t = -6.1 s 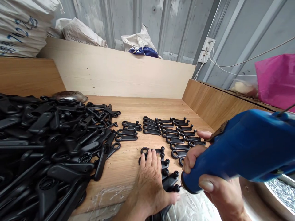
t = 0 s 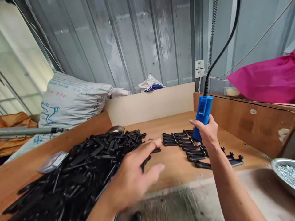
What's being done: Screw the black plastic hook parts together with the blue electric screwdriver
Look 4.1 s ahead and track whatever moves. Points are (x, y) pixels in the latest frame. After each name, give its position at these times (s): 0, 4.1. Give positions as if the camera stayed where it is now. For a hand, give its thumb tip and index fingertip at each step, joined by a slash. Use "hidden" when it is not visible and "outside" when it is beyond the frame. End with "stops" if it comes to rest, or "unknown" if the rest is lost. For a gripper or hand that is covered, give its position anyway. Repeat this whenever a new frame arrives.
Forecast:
blue electric screwdriver: (202, 117) (226, 98)
left hand: (157, 161)/(154, 141) (179, 173)/(186, 176)
right hand: (191, 120)/(199, 118) (199, 114)/(214, 104)

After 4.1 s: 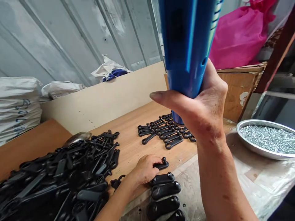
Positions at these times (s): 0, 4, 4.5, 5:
blue electric screwdriver: (187, 49) (165, 117) (242, 89) (239, 92)
black plastic hook part: (160, 165) hidden (156, 171) (156, 171)
left hand: (156, 171)/(165, 169) (232, 164)/(245, 169) unknown
right hand: (150, 93)/(171, 71) (163, 132)/(167, 110) (222, 107)/(250, 88) (208, 110)/(233, 94)

